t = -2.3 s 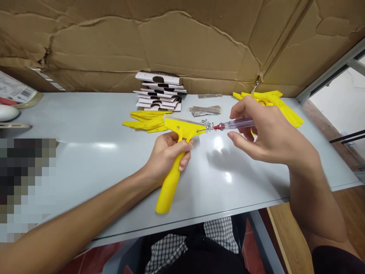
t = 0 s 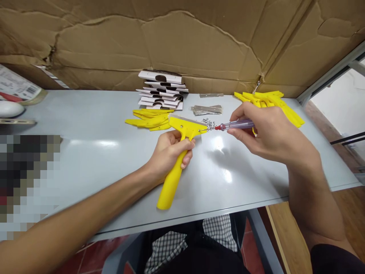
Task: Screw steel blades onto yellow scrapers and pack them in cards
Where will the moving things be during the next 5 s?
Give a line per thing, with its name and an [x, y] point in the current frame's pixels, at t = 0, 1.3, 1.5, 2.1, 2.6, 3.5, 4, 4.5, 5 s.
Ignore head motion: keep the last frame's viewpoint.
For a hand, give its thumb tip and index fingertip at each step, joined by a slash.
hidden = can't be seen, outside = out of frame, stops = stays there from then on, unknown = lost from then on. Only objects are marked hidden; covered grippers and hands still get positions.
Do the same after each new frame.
yellow scraper with steel blade: [180, 158] [178, 156] [180, 157] [180, 158] [180, 157] [182, 153] [191, 153] [190, 156] [190, 157]
left hand: [200, 146]/[190, 146] [199, 142]/[187, 141] [199, 144]/[188, 144] [200, 144]/[190, 142] [199, 146]/[190, 141] [184, 127]/[187, 128] [199, 134]/[193, 129] [204, 137]/[195, 131] [206, 139]/[197, 132]
right hand: [231, 130]/[229, 125] [227, 124]/[242, 141] [227, 122]/[241, 141] [222, 133]/[222, 133] [223, 135]/[214, 132] [234, 124]/[234, 127] [232, 125]/[233, 126] [220, 129]/[216, 132] [221, 128]/[220, 133]

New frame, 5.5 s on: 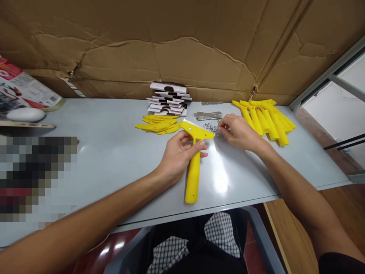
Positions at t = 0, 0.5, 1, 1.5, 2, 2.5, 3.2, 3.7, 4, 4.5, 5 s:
yellow scraper with steel blade: [195, 158] [194, 157] [195, 158] [195, 159] [194, 159] [194, 158] [194, 159] [194, 159] [194, 158] [194, 158] [191, 149]
left hand: [210, 141]/[202, 134] [209, 139]/[201, 135] [209, 140]/[201, 135] [211, 142]/[202, 137] [213, 143]/[204, 135] [211, 141]/[204, 136] [213, 144]/[204, 137] [214, 145]/[204, 137] [212, 143]/[204, 136] [203, 156]/[213, 136] [200, 147]/[212, 135]
right hand: [221, 128]/[219, 133] [218, 149]/[213, 153] [221, 144]/[214, 148] [211, 133]/[215, 132] [210, 135]/[211, 136] [211, 133]/[212, 130] [209, 135]/[211, 128] [209, 136]/[212, 128] [210, 137]/[212, 128] [205, 136]/[214, 128] [204, 132]/[215, 127]

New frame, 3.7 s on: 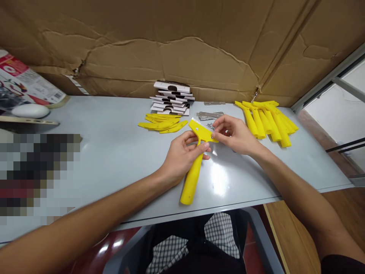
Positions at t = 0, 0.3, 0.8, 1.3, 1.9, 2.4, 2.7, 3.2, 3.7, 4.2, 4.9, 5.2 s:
yellow scraper with steel blade: [197, 158] [196, 158] [196, 158] [193, 148] [192, 150] [194, 150] [195, 151] [195, 152] [198, 155] [198, 158] stops
left hand: [216, 145]/[206, 137] [215, 143]/[207, 136] [206, 155]/[215, 136] [203, 147]/[214, 135] [207, 133]/[204, 123] [205, 134]/[197, 128] [207, 135]/[198, 130] [204, 135]/[196, 130] [211, 140]/[201, 134] [213, 143]/[205, 138] stops
right hand: [211, 136]/[214, 128] [212, 137]/[215, 128] [208, 136]/[217, 128] [207, 132]/[218, 128] [223, 136]/[228, 134] [230, 126]/[226, 126] [221, 128]/[215, 131] [219, 129]/[216, 133] [217, 132]/[219, 135] [212, 134]/[214, 137] [210, 129]/[216, 128] [216, 126]/[219, 128]

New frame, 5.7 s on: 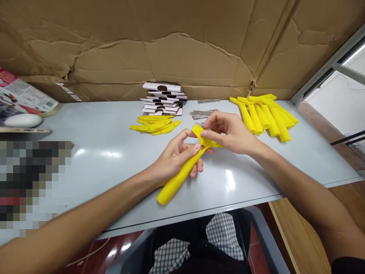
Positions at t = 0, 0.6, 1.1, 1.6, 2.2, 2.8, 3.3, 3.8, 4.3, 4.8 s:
clear screwdriver with red collar: [226, 138] [226, 138] [231, 125] [231, 118] [222, 126] [226, 124] [225, 126] [226, 129] stops
small metal screw: [201, 135] [196, 131] [195, 130] [193, 129] [193, 129] [196, 132] stops
left hand: [207, 143]/[198, 140] [203, 138]/[193, 135] [201, 137]/[193, 135] [202, 137]/[190, 134] [200, 136]/[190, 133] [203, 139]/[192, 137] stops
right hand: [197, 135]/[206, 131] [229, 126]/[231, 120] [226, 126]/[225, 122] [230, 122]/[224, 120] [221, 130]/[211, 132] [218, 128]/[219, 130] [219, 124]/[224, 128] [226, 135]/[211, 131] [230, 136]/[212, 134] [230, 136]/[214, 136]

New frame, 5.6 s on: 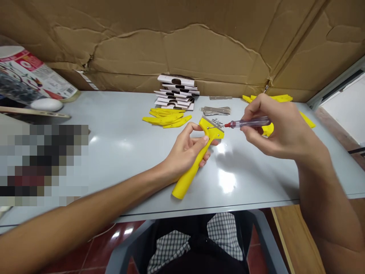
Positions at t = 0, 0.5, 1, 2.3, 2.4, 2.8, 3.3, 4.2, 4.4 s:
right hand: [244, 130]/[243, 125] [243, 129]/[237, 122] [242, 128]/[239, 118] [234, 127]/[235, 124] [234, 128]/[233, 127] [240, 127]/[236, 122] [237, 128]/[231, 131] [236, 131]/[232, 128] [239, 129]/[234, 126]

